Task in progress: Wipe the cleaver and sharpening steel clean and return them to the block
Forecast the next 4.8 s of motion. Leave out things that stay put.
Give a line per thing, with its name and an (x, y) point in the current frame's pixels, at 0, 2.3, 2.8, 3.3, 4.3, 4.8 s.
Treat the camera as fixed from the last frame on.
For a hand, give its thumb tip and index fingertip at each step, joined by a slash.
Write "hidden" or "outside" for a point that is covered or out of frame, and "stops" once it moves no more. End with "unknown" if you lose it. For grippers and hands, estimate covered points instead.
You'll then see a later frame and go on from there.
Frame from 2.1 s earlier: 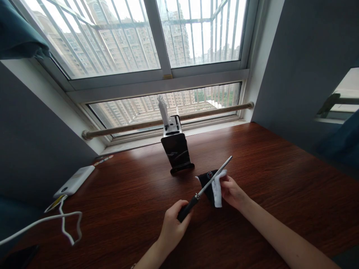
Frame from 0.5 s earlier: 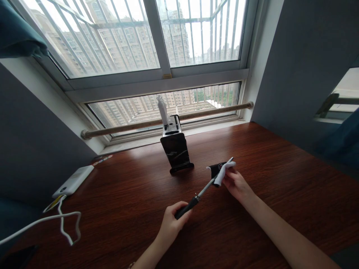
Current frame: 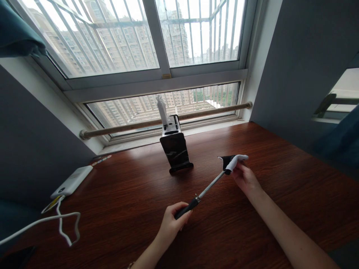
black and white cloth: hidden (230, 163) (218, 175) (209, 187) (224, 166) (229, 162)

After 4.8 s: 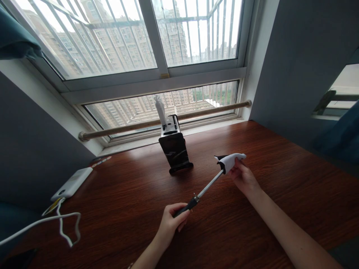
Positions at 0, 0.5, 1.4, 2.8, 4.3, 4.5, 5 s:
black and white cloth: (228, 161) (229, 161) (229, 161) (229, 161) (231, 160) (232, 159) (239, 157)
right hand: (235, 158)/(235, 157) (236, 157)/(235, 155) (236, 157)/(235, 156) (236, 158)/(235, 156) (237, 158)/(237, 156) (239, 156)/(240, 155) (242, 154)/(243, 152)

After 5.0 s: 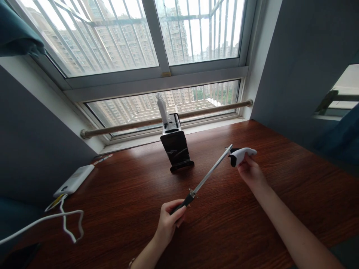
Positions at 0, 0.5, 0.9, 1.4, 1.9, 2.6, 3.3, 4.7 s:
sharpening steel with black handle: (202, 182) (205, 188) (205, 189) (205, 190) (206, 189) (196, 180) (208, 188) (210, 192)
black and white cloth: (240, 155) (223, 165) (230, 160) (229, 160) (232, 158) (222, 165) (200, 197) (205, 200)
left hand: (186, 206)/(189, 205) (190, 207)/(192, 208) (191, 207)/(193, 209) (192, 207)/(193, 209) (192, 207)/(193, 210) (182, 203)/(187, 206) (192, 213)/(192, 210) (190, 211)/(194, 218)
right hand: (243, 153)/(244, 151) (230, 161)/(230, 159) (236, 157)/(236, 155) (236, 157)/(236, 154) (238, 157)/(239, 154) (230, 163)/(229, 159) (203, 198)/(202, 189) (204, 205)/(203, 195)

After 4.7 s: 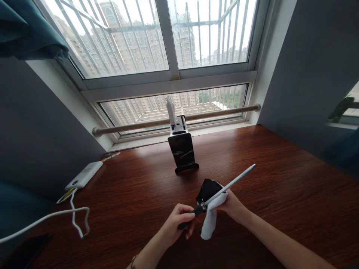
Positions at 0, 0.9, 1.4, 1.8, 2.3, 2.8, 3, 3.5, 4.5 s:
black and white cloth: (210, 204) (235, 169) (240, 165) (242, 164) (243, 163) (245, 163) (247, 162) (235, 169) (241, 165)
left hand: (195, 214)/(199, 221) (195, 212)/(198, 223) (196, 213)/(198, 223) (195, 212)/(197, 222) (195, 213)/(197, 221) (196, 213)/(197, 222) (196, 214)/(197, 222) (198, 215)/(197, 223) (197, 215)/(198, 211)
right hand: (210, 209)/(209, 198) (242, 165)/(240, 162) (246, 160)/(245, 159) (248, 160)/(245, 157) (247, 160)/(247, 158) (250, 161)/(252, 159) (252, 160)/(251, 157) (241, 164)/(240, 161) (246, 160)/(249, 160)

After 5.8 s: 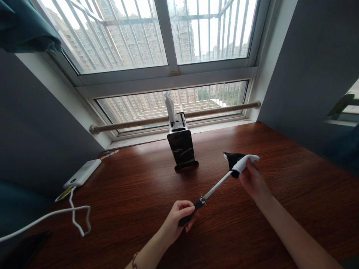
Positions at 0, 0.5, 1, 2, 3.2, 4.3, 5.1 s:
sharpening steel with black handle: (214, 189) (212, 185) (208, 191) (211, 186) (212, 187) hidden (169, 192)
black and white cloth: (239, 163) (209, 194) (210, 199) (214, 189) (222, 181) (232, 172) (211, 231)
left hand: (195, 206)/(197, 216) (199, 209)/(195, 210) (191, 204)/(197, 219) (197, 208)/(198, 207) (193, 209)/(195, 203) unknown
right hand: (246, 159)/(244, 157) (211, 191)/(209, 187) (208, 199)/(207, 198) (217, 182)/(217, 179) (225, 173)/(225, 171) (236, 164)/(235, 163) (206, 219)/(211, 216)

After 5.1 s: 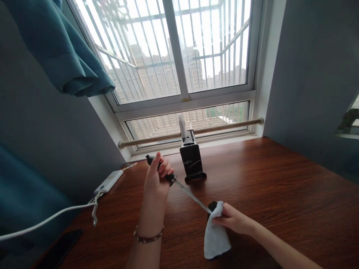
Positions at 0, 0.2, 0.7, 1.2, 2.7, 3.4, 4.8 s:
sharpening steel with black handle: (183, 188) (177, 187) (135, 184) (157, 181) (147, 181) (177, 181) hidden
black and white cloth: (216, 232) (206, 229) (205, 206) (167, 186) (237, 200) (224, 197) (224, 197)
left hand: (161, 153)/(162, 162) (156, 151)/(155, 163) (92, 168)/(94, 179) (145, 155)/(142, 167) (122, 160)/(118, 170) (156, 152)/(157, 161) (159, 211)/(166, 184)
right hand: (212, 222)/(217, 222) (204, 222)/(209, 221) (201, 194)/(202, 199) (166, 191)/(165, 194) (235, 189)/(235, 193) (197, 179)/(196, 177) unknown

